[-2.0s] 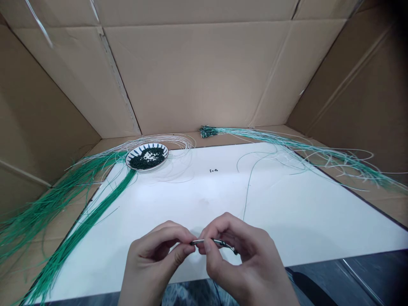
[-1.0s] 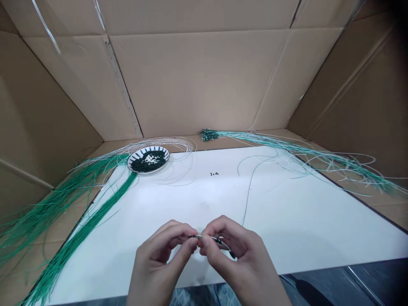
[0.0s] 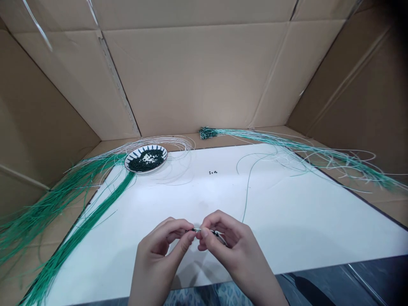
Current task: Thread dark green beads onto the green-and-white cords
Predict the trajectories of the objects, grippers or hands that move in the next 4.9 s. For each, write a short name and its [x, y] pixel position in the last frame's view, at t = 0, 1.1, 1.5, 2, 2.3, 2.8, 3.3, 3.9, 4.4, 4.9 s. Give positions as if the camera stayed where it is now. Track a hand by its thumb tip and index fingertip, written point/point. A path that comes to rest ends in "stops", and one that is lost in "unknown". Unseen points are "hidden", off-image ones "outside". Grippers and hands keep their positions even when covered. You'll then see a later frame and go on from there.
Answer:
green-and-white cords with threaded beads: [215, 233] [214, 236] [213, 235] [215, 237] [211, 237] [211, 244] [210, 249] stops
left hand: [194, 230]/[195, 234] [194, 228]/[196, 239] [192, 226]/[194, 241] [187, 225]/[189, 240] [187, 227]/[188, 238] [184, 230]/[171, 202] [183, 233]/[175, 209] [186, 233]/[185, 226] [177, 235]/[187, 235] [178, 236]/[186, 234]
right hand: [197, 231]/[201, 237] [195, 232]/[195, 235] [199, 232]/[203, 236] [197, 229]/[196, 238] [189, 233]/[188, 234] [189, 239]/[193, 246] [185, 247]/[191, 255] [186, 241]/[194, 252] [188, 243]/[192, 252] [185, 243]/[191, 253]

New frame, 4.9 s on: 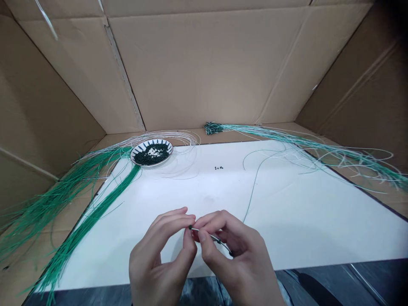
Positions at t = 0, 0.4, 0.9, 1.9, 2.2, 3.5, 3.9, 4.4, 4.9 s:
green-and-white cords with threaded beads: [219, 241] [219, 242] [219, 239] [226, 239] [227, 242] [224, 240] [220, 236] [222, 234] [251, 223]
dark green bead: [190, 227] [190, 227] [193, 225] [197, 227] [198, 229] [199, 228] [199, 230] hidden hidden
left hand: [186, 228]/[195, 226] [187, 228]/[196, 226] [186, 227]/[195, 224] [202, 226]/[204, 226] [202, 227]/[205, 227] [199, 228]/[205, 228] [196, 230]/[208, 231] [202, 223]/[201, 235] [230, 204]/[228, 215]
right hand: [195, 235]/[201, 244] [196, 235]/[202, 247] [197, 229]/[203, 243] [202, 232]/[212, 242] [202, 237]/[213, 246] [200, 233]/[212, 244] [198, 227]/[201, 241] [199, 233]/[202, 231] [233, 215]/[233, 221]

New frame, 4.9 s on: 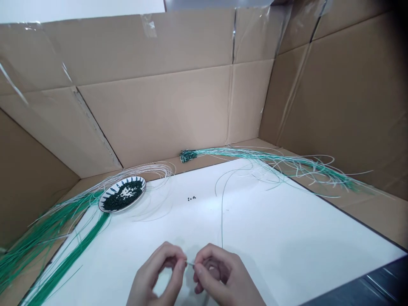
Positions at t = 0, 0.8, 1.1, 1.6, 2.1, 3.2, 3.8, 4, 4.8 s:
green-and-white cords with threaded beads: [209, 270] [225, 259] [222, 263] [226, 256] [196, 269] [166, 296] [166, 303] [168, 303] [171, 301]
small group of dark green beads: [189, 199] [190, 197] [188, 204] [181, 222] [167, 263] [138, 285] [139, 291] [142, 292] [143, 299]
left hand: [184, 251]/[185, 265] [193, 197]/[192, 193] [195, 202]/[195, 197] [194, 213]/[192, 220] [168, 258]/[169, 256] [141, 284]/[146, 281] [142, 290]/[147, 293] [143, 289]/[151, 291] [148, 293]/[156, 300]
right hand: [189, 265]/[194, 270] [210, 256]/[215, 262] [207, 253]/[205, 257] [210, 245]/[212, 255] [176, 264]/[181, 274] [153, 290]/[151, 304] [152, 297]/outside [155, 298]/outside [148, 304]/outside

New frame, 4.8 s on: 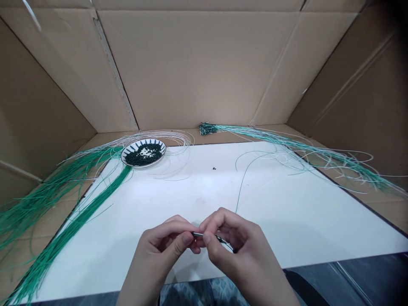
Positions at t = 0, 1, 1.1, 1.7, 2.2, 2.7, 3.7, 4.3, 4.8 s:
green-and-white cords with threaded beads: [220, 240] [211, 238] [211, 238] [214, 238] [213, 242] [216, 245] stops
small group of dark green beads: [193, 234] [190, 228] [190, 230] [185, 230] [186, 231] [188, 234] [192, 236] stops
left hand: [199, 230]/[202, 237] [195, 224]/[192, 231] [196, 225]/[192, 234] [193, 226]/[187, 222] [194, 231]/[184, 222] [199, 234]/[189, 230] [201, 236]/[191, 232] [200, 235]/[189, 226] [198, 235]/[189, 229]
right hand: [198, 238]/[206, 244] [192, 231]/[190, 228] [191, 233]/[191, 237] [193, 233]/[197, 240] [196, 238]/[199, 247] [198, 240]/[203, 249] [201, 241]/[207, 250] [201, 240]/[204, 252] [200, 244]/[204, 251]

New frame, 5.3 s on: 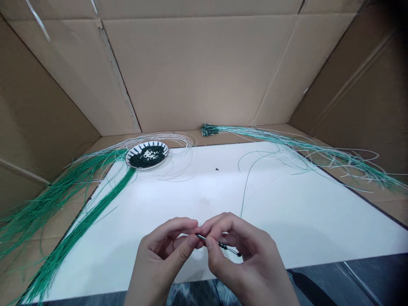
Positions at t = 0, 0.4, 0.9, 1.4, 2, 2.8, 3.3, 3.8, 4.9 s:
small group of dark green beads: [196, 235] [197, 235] [196, 235] [197, 234] [197, 234] [195, 230] [190, 230] [192, 234] [193, 235]
left hand: [206, 231]/[195, 225] [206, 232]/[195, 226] [205, 233]/[194, 226] [205, 229]/[196, 226] [205, 230]/[196, 226] [204, 228]/[194, 226] [197, 227]/[183, 222] [201, 233]/[185, 227] [200, 232]/[190, 229]
right hand: [205, 243]/[209, 250] [205, 242]/[210, 249] [205, 239]/[205, 245] [203, 236]/[205, 245] [204, 237]/[205, 244] [203, 235]/[201, 232] [201, 235]/[204, 242] [201, 238]/[203, 246] [203, 237]/[204, 248]

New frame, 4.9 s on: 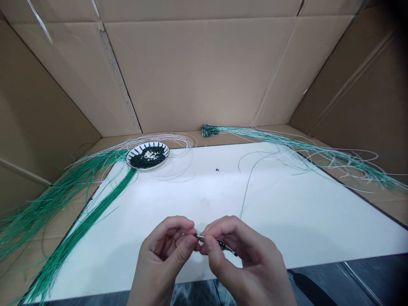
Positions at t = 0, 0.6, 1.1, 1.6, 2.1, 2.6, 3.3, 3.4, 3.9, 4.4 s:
green-and-white cords with threaded beads: [222, 245] [221, 245] [219, 240] [236, 233] [247, 227] [251, 222] [243, 220] [240, 222] [225, 226] [220, 227]
small group of dark green beads: [217, 170] [217, 170] [217, 170] [217, 170] [217, 168] [218, 177] [223, 213] [218, 214] [203, 219] [198, 220]
left hand: [202, 232]/[191, 229] [203, 230]/[192, 229] [203, 229]/[196, 230] [220, 224]/[215, 227] [220, 169]/[220, 165] [224, 167]/[221, 166] [232, 212]/[217, 216] [227, 214]/[213, 216] [208, 217]/[203, 223] [202, 221]/[199, 224]
right hand: [204, 237]/[206, 248] [203, 236]/[205, 247] [199, 234]/[196, 241] [216, 227]/[218, 234] [234, 224]/[236, 228] [239, 214]/[236, 223] [224, 214]/[223, 223] [221, 215]/[220, 224] [207, 218]/[208, 229] [202, 221]/[202, 229]

